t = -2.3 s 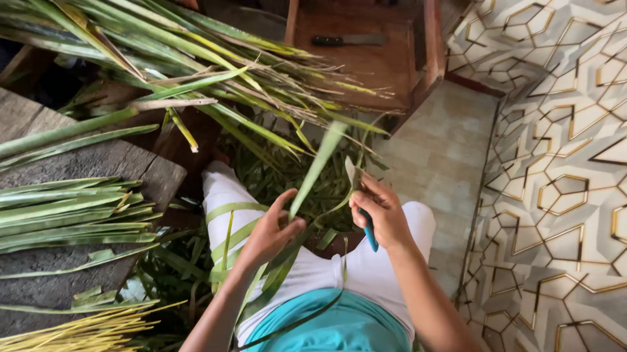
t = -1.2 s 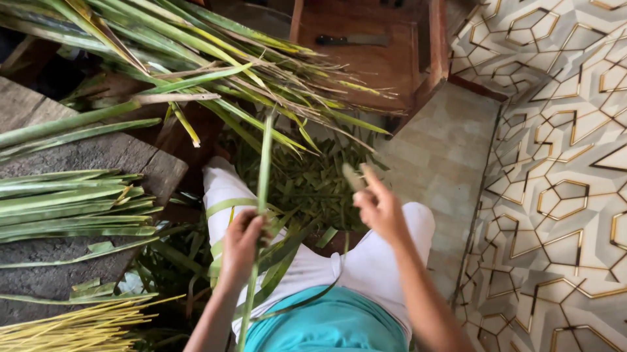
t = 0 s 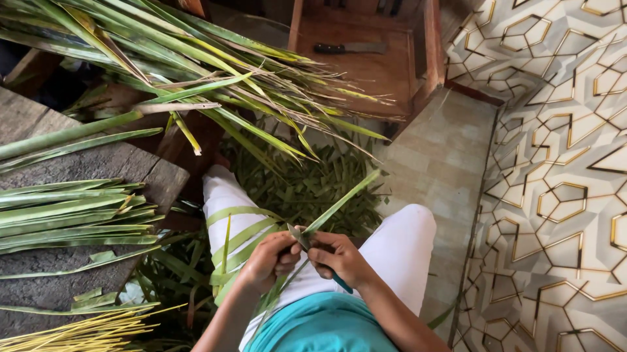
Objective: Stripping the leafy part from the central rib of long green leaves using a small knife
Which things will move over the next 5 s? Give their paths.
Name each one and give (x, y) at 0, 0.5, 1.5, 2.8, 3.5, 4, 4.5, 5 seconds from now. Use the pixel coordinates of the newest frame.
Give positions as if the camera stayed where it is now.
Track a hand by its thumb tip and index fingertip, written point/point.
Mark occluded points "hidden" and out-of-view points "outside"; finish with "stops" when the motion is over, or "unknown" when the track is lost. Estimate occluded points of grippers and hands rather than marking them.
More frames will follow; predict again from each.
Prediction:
small knife with a blue handle: (319, 259) (314, 250) (336, 230) (321, 258) (342, 239) (346, 232) (327, 257) (333, 256)
long green leaf with a thin central rib: (297, 244) (291, 244) (289, 245) (294, 234) (280, 245) (285, 245) (291, 241) (290, 244)
left hand: (296, 236)/(292, 252) (294, 235)/(295, 249) (292, 247)/(289, 257) (298, 239)/(294, 248) (283, 247)/(280, 259) (288, 246)/(288, 260) (297, 238)/(308, 258) (293, 241)/(305, 262)
right hand: (308, 251)/(296, 248) (302, 243)/(298, 249) (326, 213)/(320, 191) (308, 247)/(297, 225) (326, 222)/(316, 199) (328, 216)/(317, 198) (312, 246)/(298, 225) (315, 246)/(300, 222)

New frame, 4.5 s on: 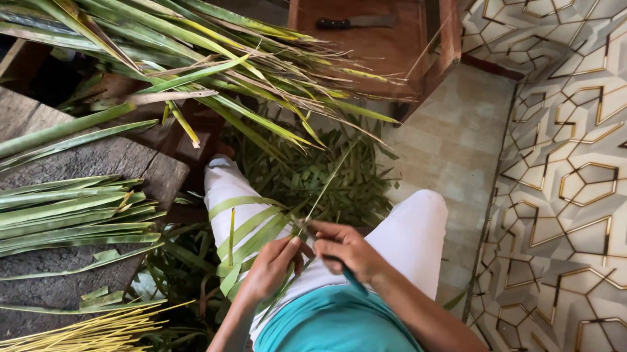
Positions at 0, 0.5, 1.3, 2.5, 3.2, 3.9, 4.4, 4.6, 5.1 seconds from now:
small knife with a blue handle: (332, 257) (338, 256) (359, 222) (349, 248) (389, 195) (377, 206) (343, 239) (355, 224) (326, 256)
long green leaf with a thin central rib: (294, 241) (293, 244) (302, 247) (301, 239) (286, 245) (289, 244) (296, 237) (293, 243) (306, 231)
left hand: (300, 238)/(312, 258) (296, 241)/(309, 261) (308, 239)/(324, 240) (311, 229)/(323, 233) (288, 253)/(300, 252) (289, 249)/(300, 243) (294, 238)/(304, 255) (294, 248)/(295, 247) (303, 234)/(308, 244)
right hand: (316, 247)/(301, 223) (319, 246)/(303, 221) (347, 208)/(338, 185) (334, 228)/(324, 200) (385, 174)/(380, 151) (370, 186)/(363, 163) (331, 222)/(318, 199) (347, 206)/(339, 186) (315, 246)/(306, 232)

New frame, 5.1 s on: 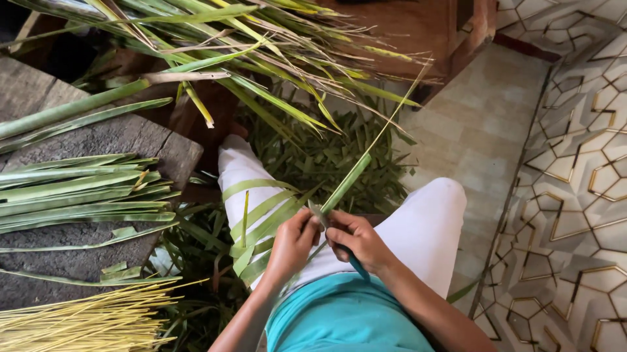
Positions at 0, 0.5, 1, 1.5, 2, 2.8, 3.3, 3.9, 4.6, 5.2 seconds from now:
small knife with a blue handle: (339, 242) (342, 237) (383, 185) (340, 241) (376, 204) (353, 230) (346, 248) (370, 213) (349, 243) (337, 244)
long green leaf with a thin central rib: (319, 215) (320, 211) (304, 223) (319, 206) (307, 224) (312, 219) (311, 215) (306, 216) (326, 194) (331, 201)
left hand: (317, 219)/(321, 229) (317, 216)/(316, 230) (299, 229)/(300, 246) (324, 227)/(317, 228) (300, 236)/(310, 254) (306, 231)/(313, 252) (307, 231)/(311, 241) (300, 234)/(297, 248) (304, 228)/(304, 243) (312, 225)/(312, 238)
right hand: (328, 231)/(319, 217) (330, 225)/(322, 208) (377, 169)/(386, 145) (327, 227)/(316, 206) (366, 183)/(357, 159) (339, 215)/(329, 190) (328, 234)/(318, 216) (361, 188)/(352, 166) (334, 223)/(323, 209) (323, 235)/(322, 236)

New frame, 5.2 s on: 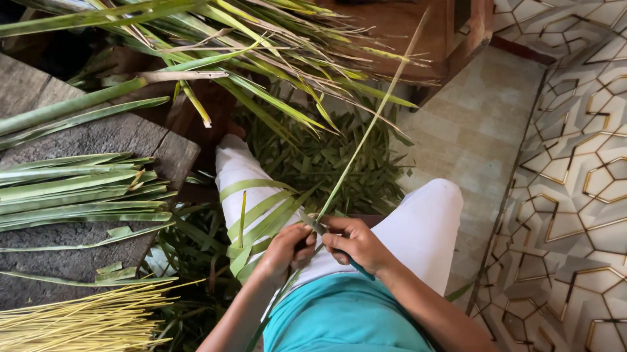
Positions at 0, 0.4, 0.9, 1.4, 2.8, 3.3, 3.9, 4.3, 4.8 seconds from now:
small knife with a blue handle: (335, 244) (373, 205) (340, 239) (379, 199) (366, 219) (376, 197) (365, 205) (336, 244) (341, 246)
long green leaf with a thin central rib: (329, 201) (326, 203) (330, 186) (331, 178) (345, 172) (353, 171) (357, 168) (365, 157) (344, 148)
left hand: (310, 225)/(310, 238) (306, 236)/(310, 253) (313, 216)/(316, 230) (310, 241)/(318, 243) (305, 235)/(314, 253) (303, 238)/(308, 250) (299, 237)/(308, 235) (311, 223)/(314, 226) (310, 224)/(307, 237)
right hand: (321, 236)/(320, 237) (363, 188)/(358, 178) (326, 228)/(315, 208) (371, 179)/(364, 155) (355, 195)/(341, 176) (369, 176)/(360, 157) (358, 189)/(349, 169) (324, 232)/(317, 223) (329, 238)/(317, 222)

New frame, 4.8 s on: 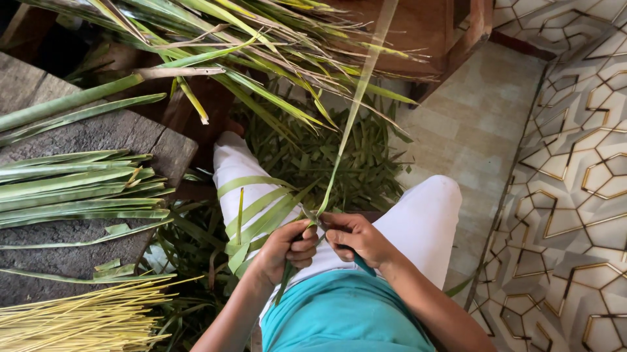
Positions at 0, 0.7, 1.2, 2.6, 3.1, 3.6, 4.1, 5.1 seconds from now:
small knife with a blue handle: (340, 242) (370, 199) (340, 238) (376, 204) (365, 219) (369, 201) (335, 240) (375, 203)
long green leaf with a thin central rib: (343, 145) (336, 137) (345, 133) (351, 133) (368, 116) (399, 129) (413, 126) (381, 122)
left hand: (309, 221)/(306, 234) (306, 218)/(316, 228) (316, 220)/(316, 228) (298, 235)/(306, 231) (315, 229)/(320, 224) (301, 232)/(312, 237) (317, 220)/(319, 227) (311, 222)/(315, 243)
right hand: (328, 234)/(316, 218) (359, 183)/(355, 162) (328, 229)/(321, 207) (362, 187)/(351, 162) (353, 199)/(343, 176) (363, 183)/(353, 159) (322, 234)/(320, 232) (368, 187)/(365, 163)

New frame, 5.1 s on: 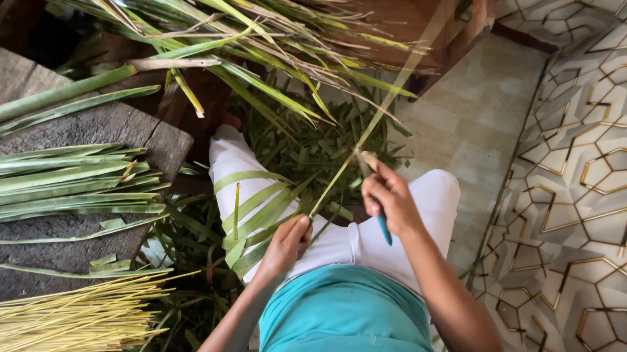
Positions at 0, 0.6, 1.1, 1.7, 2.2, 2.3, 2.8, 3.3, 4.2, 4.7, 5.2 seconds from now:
small knife with a blue handle: (373, 198) (340, 234) (341, 236) (343, 234) (378, 200) (367, 216) (385, 191) (348, 236) (372, 214) (357, 214) (360, 188)
long green leaf with a thin central rib: (379, 115) (375, 108) (389, 107) (394, 106) (413, 109) (421, 105) (408, 118) (228, 172) (254, 245) (282, 252) (292, 248)
left hand: (308, 217)/(312, 238) (319, 220)/(316, 220) (317, 217)/(318, 232) (323, 218)/(324, 224) (309, 226)/(310, 226) (309, 223)/(310, 218) (300, 221)/(302, 221) (318, 194)/(322, 187) (324, 217)/(321, 186) (329, 213)/(337, 208) (308, 226)/(317, 221)
right hand: (366, 181)/(362, 158) (326, 224)/(318, 211) (328, 231)/(321, 223) (333, 227)/(324, 208) (369, 182)/(360, 161) (352, 198)/(343, 173) (378, 168)/(369, 150) (340, 220)/(330, 206) (363, 198)/(357, 196) (348, 204)/(342, 188) (355, 176)/(348, 168)

